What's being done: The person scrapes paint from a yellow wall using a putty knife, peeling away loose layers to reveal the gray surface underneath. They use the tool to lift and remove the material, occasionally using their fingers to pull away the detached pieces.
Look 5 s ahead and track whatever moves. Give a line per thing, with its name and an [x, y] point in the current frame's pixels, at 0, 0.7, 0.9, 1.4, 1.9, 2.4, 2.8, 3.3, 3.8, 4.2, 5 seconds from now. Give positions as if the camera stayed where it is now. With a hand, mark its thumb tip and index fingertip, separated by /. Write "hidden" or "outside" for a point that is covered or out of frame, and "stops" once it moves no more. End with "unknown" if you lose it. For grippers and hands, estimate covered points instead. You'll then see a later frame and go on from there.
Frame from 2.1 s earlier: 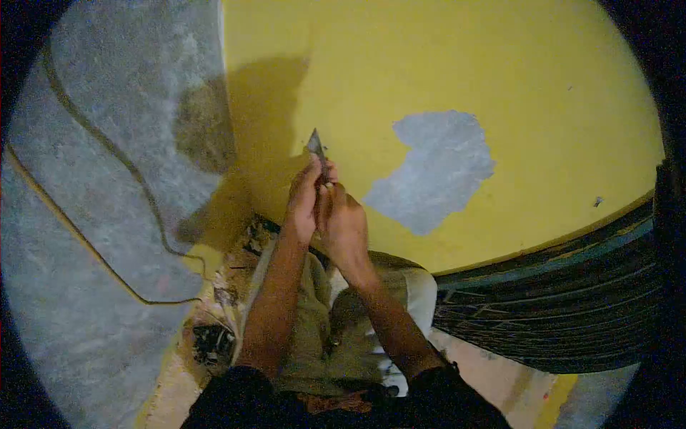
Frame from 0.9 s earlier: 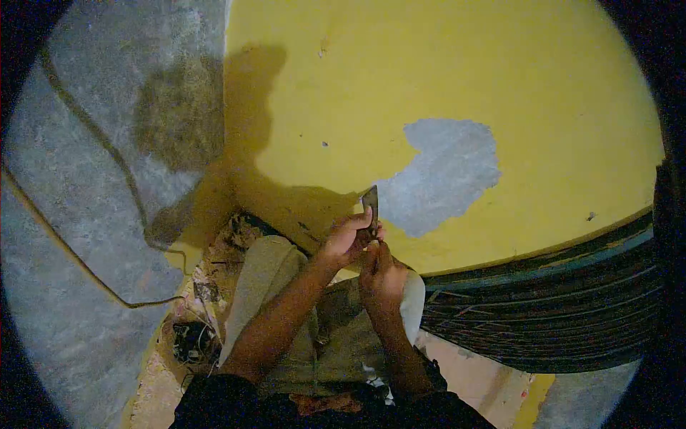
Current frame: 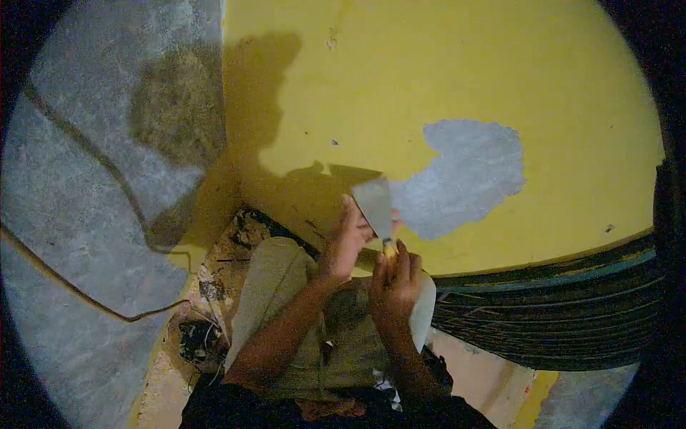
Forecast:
metal putty knife blade: [374, 204] [383, 212] [370, 200] [375, 212] [380, 216] [349, 173] [385, 220] [381, 215] [372, 200] [386, 219] [375, 201]
yellow putty knife handle: [391, 261] [392, 261] [384, 249] [378, 262] [382, 266] [357, 225] [380, 267] [377, 261] [371, 253] [381, 268] [381, 250]
left hand: [355, 199]/[378, 204] [378, 212]/[389, 226] [377, 205]/[388, 222] [371, 212]/[380, 229] [378, 217]/[388, 234] [347, 174]/[356, 189] [382, 219]/[384, 227] [380, 216]/[383, 227] [371, 201]/[369, 198] [381, 222]/[389, 228] [375, 205]/[379, 219]
right hand: [385, 257]/[398, 244] [384, 257]/[395, 247] [375, 245]/[387, 232] [372, 254]/[380, 248] [376, 258]/[382, 253] [355, 219]/[360, 215] [376, 258]/[384, 251] [371, 250]/[373, 251] [367, 243]/[369, 237] [379, 257]/[393, 249] [377, 242]/[381, 237]

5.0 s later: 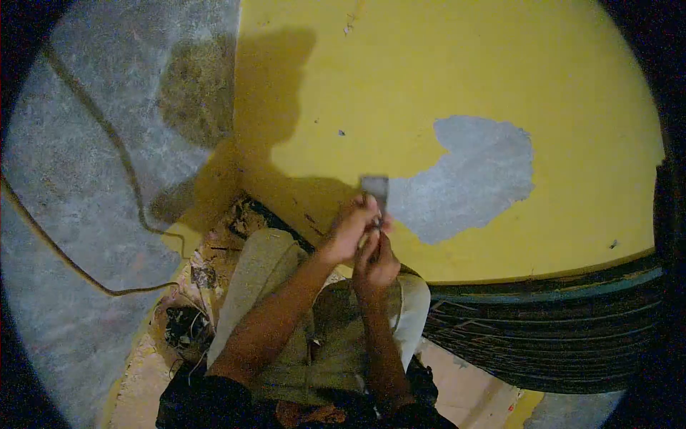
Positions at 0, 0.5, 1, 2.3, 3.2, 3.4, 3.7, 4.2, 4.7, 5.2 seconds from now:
metal putty knife blade: [374, 195] [387, 210] [383, 215] [369, 195] [383, 208] [386, 211] [385, 211] [385, 208] [389, 217] [393, 217]
yellow putty knife handle: [376, 245] [376, 259] [372, 260] [369, 249] [387, 264] [387, 263] [389, 262] [391, 258] [388, 269] [395, 272]
left hand: [374, 199]/[377, 214] [378, 211]/[378, 201] [382, 216]/[385, 225] [367, 199]/[372, 204] [380, 216]/[383, 225] [382, 216]/[388, 229] [383, 216]/[387, 233] [384, 211]/[390, 231] [379, 209]/[385, 214] [390, 215]/[399, 239]
right hand: [373, 235]/[377, 231] [375, 252]/[377, 247] [368, 251]/[375, 249] [368, 241]/[370, 232] [385, 255]/[393, 244] [383, 256]/[383, 251] [386, 252]/[385, 248] [388, 249]/[392, 239] [383, 262]/[390, 252] [393, 263]/[400, 259]

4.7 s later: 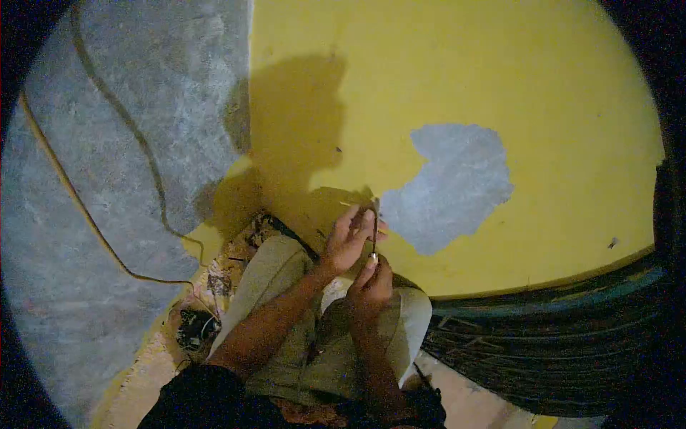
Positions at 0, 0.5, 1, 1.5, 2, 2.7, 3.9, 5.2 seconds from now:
metal putty knife blade: [376, 220] [382, 221] [378, 213] [375, 214] [381, 217] [343, 183] [398, 206] [425, 183]
yellow putty knife handle: [373, 268] [381, 273] [379, 262] [374, 262] [377, 264] [349, 233] [395, 263] [436, 246]
left hand: [364, 211]/[374, 218] [379, 219]/[389, 243] [370, 206]/[384, 232] [372, 211]/[386, 233] [379, 214]/[390, 228] [338, 181]/[351, 195] [397, 208]/[404, 218] [425, 181]/[432, 199]
right hand: [367, 261]/[376, 252] [378, 262]/[387, 260] [373, 253]/[376, 258] [370, 251]/[374, 254] [375, 255]/[379, 257] [344, 222]/[350, 223] [395, 254]/[395, 269] [436, 238]/[437, 258]

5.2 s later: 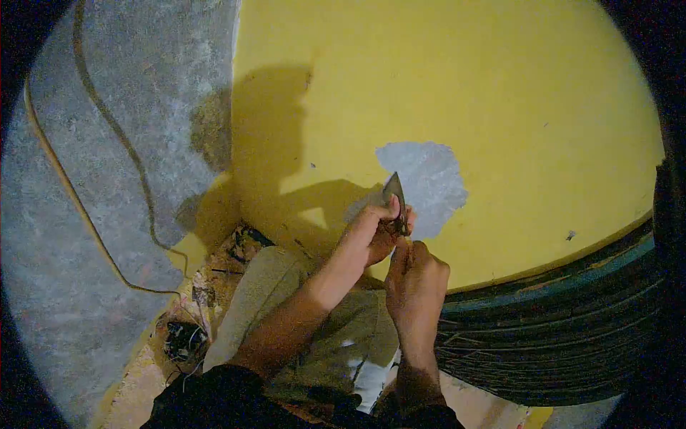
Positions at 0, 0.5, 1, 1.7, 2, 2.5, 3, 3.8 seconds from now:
metal putty knife blade: [396, 195] [388, 192] [386, 194] [336, 172] [342, 187] [391, 192] [333, 190] [380, 206]
yellow putty knife handle: [406, 250] [405, 246] [399, 252] [350, 223] [352, 240] [407, 246] [346, 234] [382, 255]
left hand: [395, 193]/[403, 209] [392, 190]/[393, 192] [386, 194]/[393, 204] [344, 186]/[348, 190] [341, 191]/[349, 200] [391, 191]/[399, 205] [333, 201]/[344, 208] [380, 203]/[388, 216]
right hand: [406, 243]/[408, 261] [405, 242]/[412, 250] [393, 251]/[403, 261] [341, 223]/[349, 231] [343, 234]/[351, 244] [405, 239]/[411, 258] [337, 236]/[347, 242] [375, 243]/[376, 259]

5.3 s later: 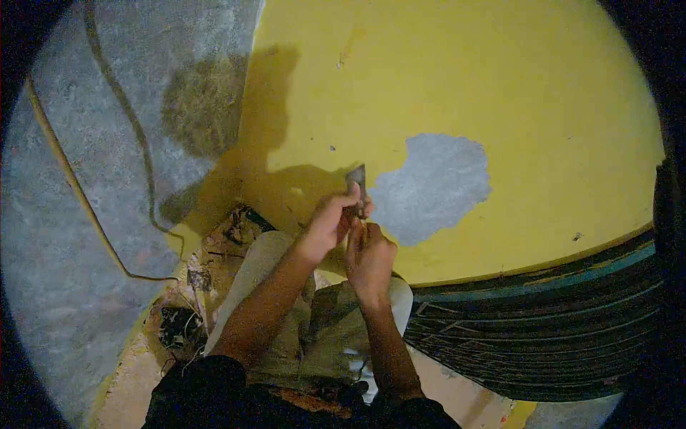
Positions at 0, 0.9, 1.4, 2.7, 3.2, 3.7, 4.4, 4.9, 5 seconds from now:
metal putty knife blade: [357, 186] [321, 157] [370, 201] [313, 176] [309, 173] [307, 173] [305, 171] [322, 176] [323, 177]
yellow putty knife handle: [363, 234] [327, 202] [373, 254] [350, 217] [306, 243] [324, 237] [353, 227] stops
left hand: [352, 184]/[363, 199] [322, 165]/[331, 176] [371, 202]/[378, 220] [309, 178]/[303, 174] [310, 173]/[309, 171] [309, 174]/[308, 175] [304, 171]/[307, 173] [322, 176]/[325, 179] [325, 178]/[326, 182]
right hand: [357, 226]/[361, 236] [315, 193]/[321, 198] [368, 244]/[373, 248] [343, 215]/[346, 216] [323, 257]/[315, 241] [339, 244]/[335, 235] [349, 226]/[350, 221] [353, 233]/[348, 236] [352, 232]/[346, 233]

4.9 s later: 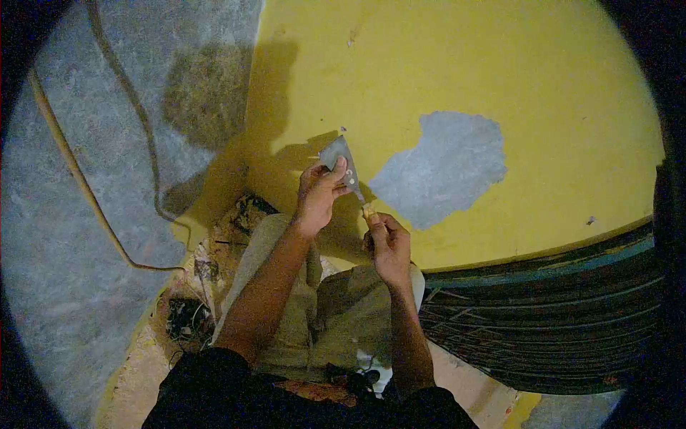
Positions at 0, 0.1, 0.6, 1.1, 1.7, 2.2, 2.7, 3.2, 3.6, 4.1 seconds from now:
metal putty knife blade: [340, 160] [341, 161] [362, 175] [387, 192] [372, 174] [386, 192] [382, 187] [351, 169] [382, 195] [366, 182]
yellow putty knife handle: [372, 220] [370, 217] [370, 223] [395, 240] [391, 223] [391, 242] [390, 234] [352, 215] [382, 240] [366, 223]
left hand: [340, 160]/[342, 164] [343, 162]/[344, 166] [365, 176]/[365, 178] [389, 195]/[395, 213] [377, 184]/[388, 203] [383, 193]/[393, 210] [384, 188]/[394, 207] [348, 175]/[356, 186] [377, 206]/[383, 210] [366, 183]/[372, 197]
right hand: [373, 219]/[367, 221] [372, 217]/[365, 219] [368, 215]/[363, 219] [394, 232]/[395, 234] [389, 217]/[389, 222] [383, 233]/[390, 232] [383, 228]/[387, 232] [348, 208]/[355, 205] [379, 233]/[383, 234] [366, 213]/[371, 205]

